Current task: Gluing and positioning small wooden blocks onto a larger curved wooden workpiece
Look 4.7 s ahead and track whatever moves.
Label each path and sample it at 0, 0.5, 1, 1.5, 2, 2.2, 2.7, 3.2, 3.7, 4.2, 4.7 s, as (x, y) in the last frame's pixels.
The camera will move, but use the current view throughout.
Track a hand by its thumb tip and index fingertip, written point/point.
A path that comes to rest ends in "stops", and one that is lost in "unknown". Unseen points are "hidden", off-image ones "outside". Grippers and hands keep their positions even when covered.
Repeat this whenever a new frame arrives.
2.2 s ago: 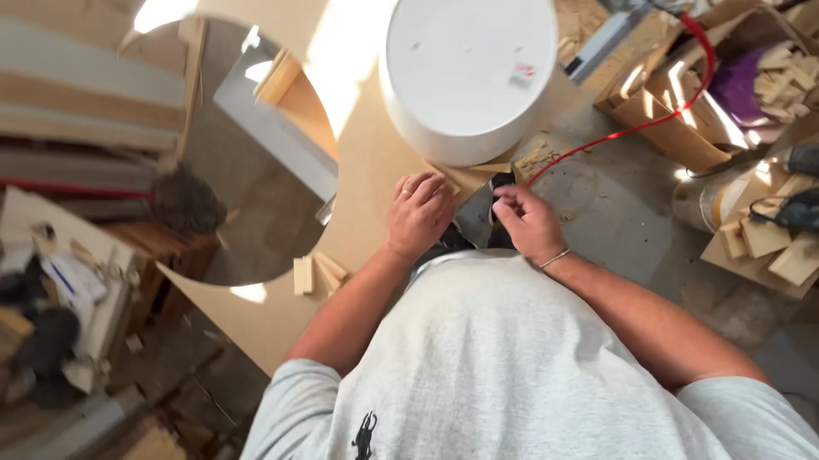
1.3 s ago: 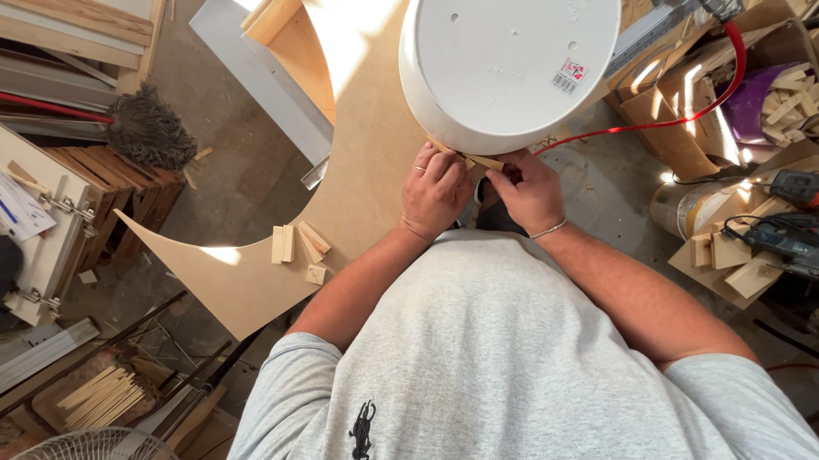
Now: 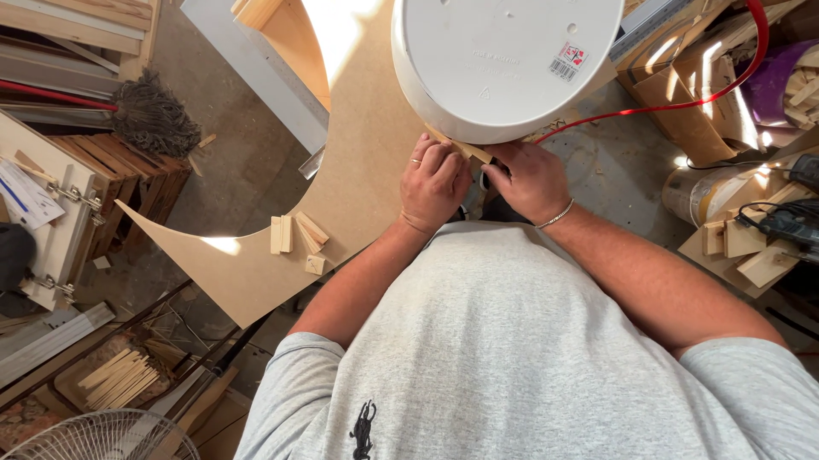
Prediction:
small wooden wedge: (314, 229) (314, 229) (314, 229) (314, 229) (314, 229) (314, 229) (341, 235) (378, 244) (527, 155) (524, 160) (512, 153)
left hand: (465, 159)/(459, 162) (467, 161)/(465, 155) (465, 161)/(468, 148) (465, 165)/(456, 150) (452, 173)/(455, 176) (448, 189)/(449, 164) (455, 182)/(452, 177) (463, 178)/(459, 167) (462, 168)/(468, 154) stops
right hand: (484, 162)/(485, 148) (485, 160)/(483, 145) (484, 165)/(472, 151) (488, 167)/(470, 156) (475, 178)/(455, 162) (382, 219)/(381, 223) (313, 263)/(314, 258) (382, 267)/(377, 249) (530, 165)/(542, 151) (518, 169)/(525, 155) (523, 159)/(536, 146)

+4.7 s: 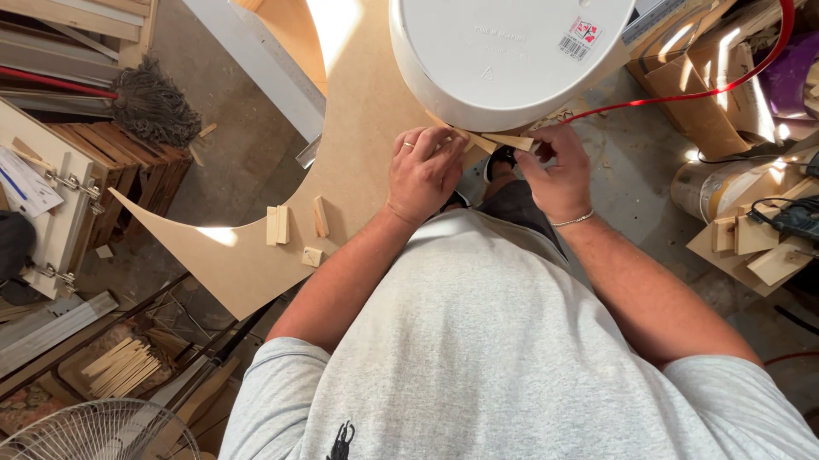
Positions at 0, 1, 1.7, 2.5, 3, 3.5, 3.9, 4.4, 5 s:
small wooden wedge: (511, 141) (500, 141) (503, 141) (510, 134) (510, 134) (507, 138) (502, 142) (495, 144) (492, 149)
left hand: (460, 156)/(465, 143) (460, 156)/(467, 142) (458, 155)/(465, 141) (459, 156)/(465, 143) (458, 156)/(464, 141) (449, 154)/(454, 147) (449, 155)/(454, 147) (448, 152)/(444, 142) (446, 154)/(450, 150)
right hand: (521, 147)/(534, 133) (506, 148)/(515, 128) (514, 148)/(514, 131) (515, 134)/(534, 133) (511, 136)/(538, 131) (511, 144)/(530, 131) (501, 154)/(507, 135) (482, 163)/(491, 138) (487, 158)/(485, 137)

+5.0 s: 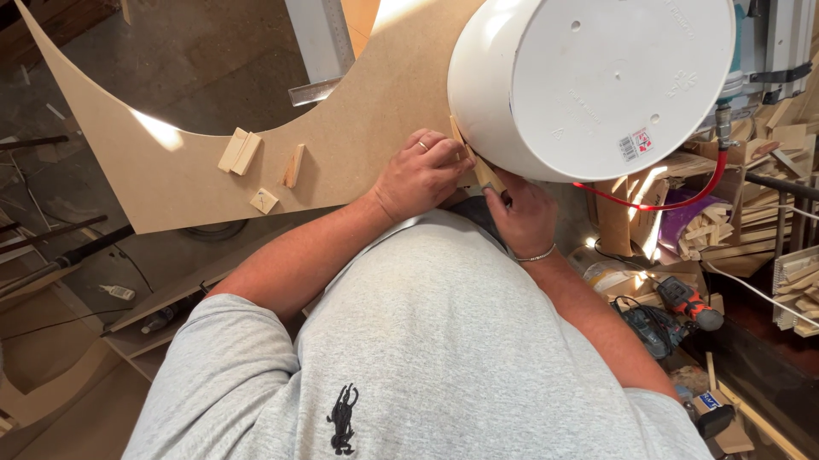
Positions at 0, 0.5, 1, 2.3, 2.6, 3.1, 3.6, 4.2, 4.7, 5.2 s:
small wooden wedge: (458, 134) (442, 117) (441, 117) (433, 107) (428, 121) stops
small wooden wedge: (480, 170) (444, 161) (443, 162) (433, 143) stops
small wooden wedge: (493, 180) (452, 171) (449, 174) (440, 159) stops
small wooden wedge: (294, 166) (294, 166) (294, 166) (294, 166) (294, 166) hidden hidden hidden (388, 181) (418, 172)
left hand: (463, 169)/(467, 167) (432, 158)/(441, 156) (423, 162)/(439, 151) (416, 154)/(427, 139) (405, 156)/(421, 118) (324, 129)/(324, 120) (341, 146)/(342, 144) (304, 175)/(292, 174) (372, 195)/(367, 185) (404, 185)/(398, 176)
right hand: (486, 186)/(495, 168) (435, 187)/(454, 167) (427, 191)/(452, 157) (415, 166)/(439, 140) (410, 179)/(444, 137) (467, 203)/(478, 201) (448, 195)/(452, 183) (436, 200)/(441, 189) (440, 197)/(447, 185) (438, 178)/(438, 163)

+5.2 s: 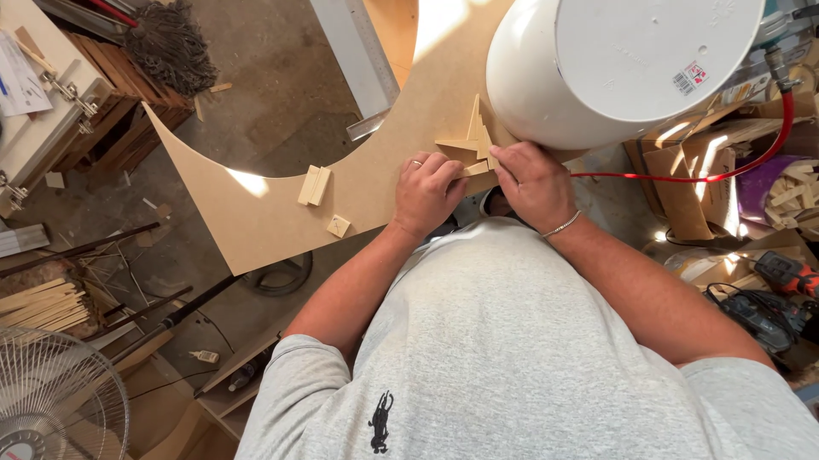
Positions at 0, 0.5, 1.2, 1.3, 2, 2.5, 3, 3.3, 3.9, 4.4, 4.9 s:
small wooden wedge: (473, 170) (475, 173) (474, 167) (471, 170) (465, 186) (475, 164) (474, 164) (472, 164) (478, 164) hidden hidden
left hand: (465, 179)/(458, 171) (460, 183)/(462, 179) (464, 174)/(460, 167) (455, 174)/(456, 171) (460, 189)/(460, 185) (471, 171)/(468, 160) (475, 170)/(468, 156) (477, 174)/(463, 151) (478, 171)/(475, 153) (484, 162)/(482, 153) (483, 166)/(482, 152)

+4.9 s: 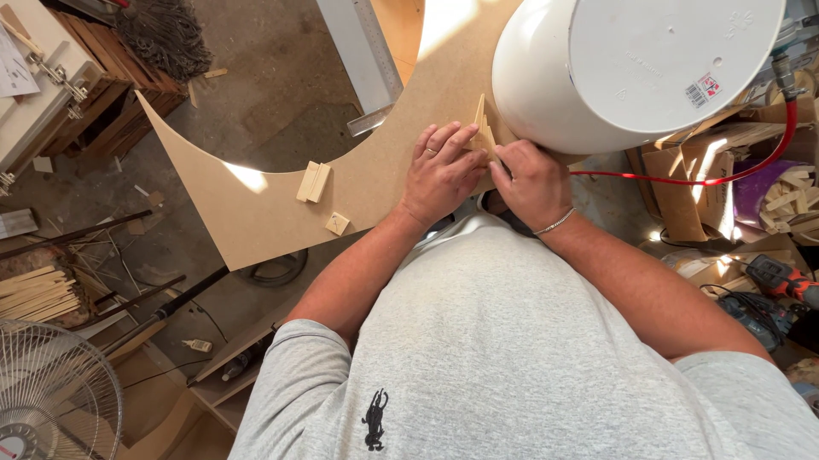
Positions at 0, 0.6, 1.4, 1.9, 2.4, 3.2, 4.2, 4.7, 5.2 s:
left hand: (485, 168)/(484, 154) (483, 170)/(484, 154) (333, 175)/(325, 173) (378, 212)/(369, 205) (456, 153)/(457, 129) (467, 144)/(470, 134) (464, 146)/(466, 134) (466, 148)/(464, 137) (465, 150)/(462, 141)
right hand: (492, 162)/(496, 152) (488, 163)/(488, 160) (486, 164)/(491, 168) (479, 170)/(490, 172) (483, 171)/(491, 171) (481, 170)/(490, 170) (475, 171)/(487, 168) stops

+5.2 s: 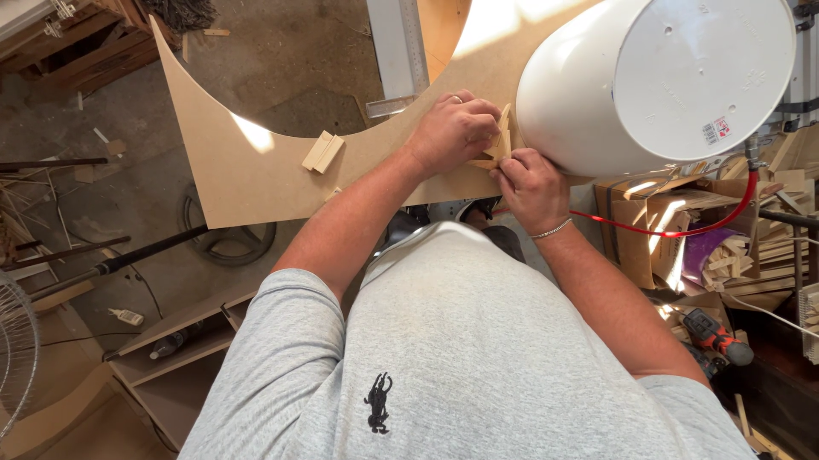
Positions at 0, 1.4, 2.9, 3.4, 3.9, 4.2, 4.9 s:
small wooden wedge: (504, 121) (502, 120) (509, 117) (517, 113) stops
small wooden wedge: (503, 143) (503, 143) (510, 145) (518, 138) (522, 136) (521, 135) (525, 142)
small wooden wedge: (508, 144) (508, 144) (517, 148) (525, 146) (528, 149) stops
small wooden wedge: (493, 151) (492, 147) hidden hidden hidden hidden (502, 137)
left hand: (489, 147)/(489, 137) (485, 153)/(483, 141) (491, 148)/(497, 134) (499, 144)/(506, 127) (503, 144)/(511, 126) (503, 144)/(511, 127) (477, 112)/(479, 104)
right hand: (498, 170)/(503, 165) (500, 170)/(502, 163) (509, 176)/(509, 164) (518, 172)/(519, 157) (528, 169)/(525, 157) (528, 169)/(523, 158) (539, 195)/(548, 199)

